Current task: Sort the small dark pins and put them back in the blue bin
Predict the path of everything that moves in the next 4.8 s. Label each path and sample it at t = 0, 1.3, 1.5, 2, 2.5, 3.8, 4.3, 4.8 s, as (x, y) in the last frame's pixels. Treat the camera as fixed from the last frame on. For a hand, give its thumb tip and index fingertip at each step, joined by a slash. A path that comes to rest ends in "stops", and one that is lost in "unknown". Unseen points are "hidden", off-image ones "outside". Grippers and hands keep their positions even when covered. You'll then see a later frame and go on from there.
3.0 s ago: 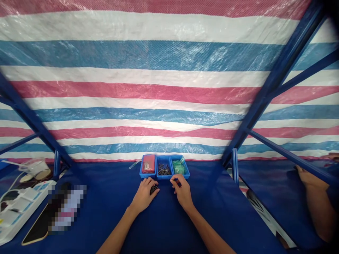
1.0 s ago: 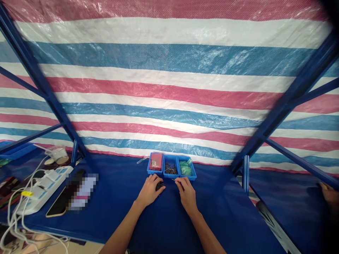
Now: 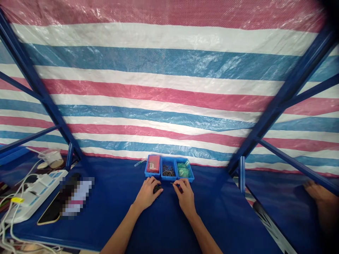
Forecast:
small dark metal pin: (173, 183) (173, 184) (175, 183) (173, 183) (176, 183) (165, 181) (162, 190) (167, 186)
right hand: (175, 184)/(174, 185) (175, 184)/(173, 186) (177, 183)/(174, 184) (176, 184)/(173, 184) (178, 184)/(175, 185) (167, 180)/(166, 180) (165, 189)/(163, 191) (170, 184)/(170, 186)

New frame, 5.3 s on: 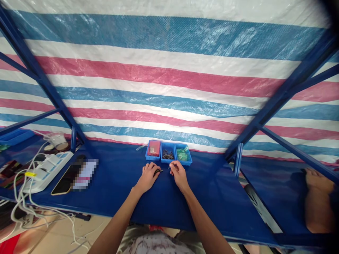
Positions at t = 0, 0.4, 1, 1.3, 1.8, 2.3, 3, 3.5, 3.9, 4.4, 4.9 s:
left hand: (159, 171)/(161, 170) (159, 170)/(161, 167) (158, 180)/(150, 164) (154, 180)/(148, 168) (152, 182)/(147, 168) (151, 179)/(147, 164) (139, 165)/(142, 170) (137, 164)/(140, 167) (135, 168)/(141, 169) (134, 164)/(140, 162) (134, 169)/(140, 172)
right hand: (171, 164)/(170, 166) (173, 164)/(170, 165) (175, 169)/(174, 169) stops

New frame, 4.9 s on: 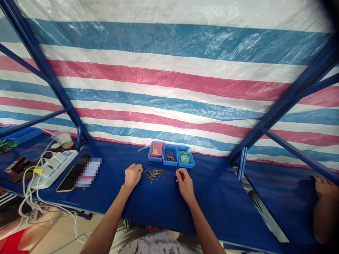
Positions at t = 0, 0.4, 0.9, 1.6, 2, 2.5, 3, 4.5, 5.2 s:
small dark metal pin: (177, 169) (177, 168) (177, 169) (176, 169) (176, 171) (174, 172) (177, 172) (172, 157) (167, 172)
left hand: (136, 169)/(142, 173) (138, 164)/(144, 162) (139, 164)/(143, 166) (133, 164)/(139, 161) (134, 167)/(138, 170) (136, 166)/(141, 170) stops
right hand: (177, 172)/(177, 173) (177, 172)/(177, 173) (177, 172)/(176, 173) (178, 172)/(177, 172) (177, 172)/(176, 172) (178, 172)/(176, 173) (179, 172)/(177, 172) (173, 158)/(171, 161) (169, 175)/(166, 176)

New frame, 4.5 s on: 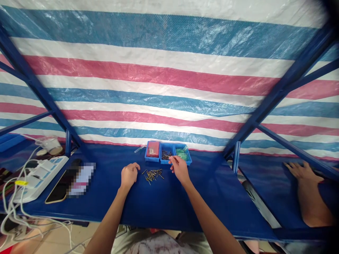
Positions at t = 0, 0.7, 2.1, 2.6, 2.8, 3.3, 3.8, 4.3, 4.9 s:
small dark metal pin: (169, 157) (165, 172) (171, 168) (173, 169) (173, 169) (171, 168) (170, 170) (170, 169) (173, 170)
left hand: (133, 168)/(139, 171) (134, 168)/(139, 170) (136, 167)/(141, 170) (136, 165)/(141, 167) (137, 164)/(141, 162) (138, 164)/(139, 159) stops
right hand: (171, 157)/(169, 160) (167, 175)/(164, 176) (174, 168)/(170, 166) (173, 168)/(174, 171) (173, 168)/(175, 172) (175, 169)/(171, 171) (174, 171)/(172, 173) (174, 171)/(170, 171) (175, 170)/(173, 171)

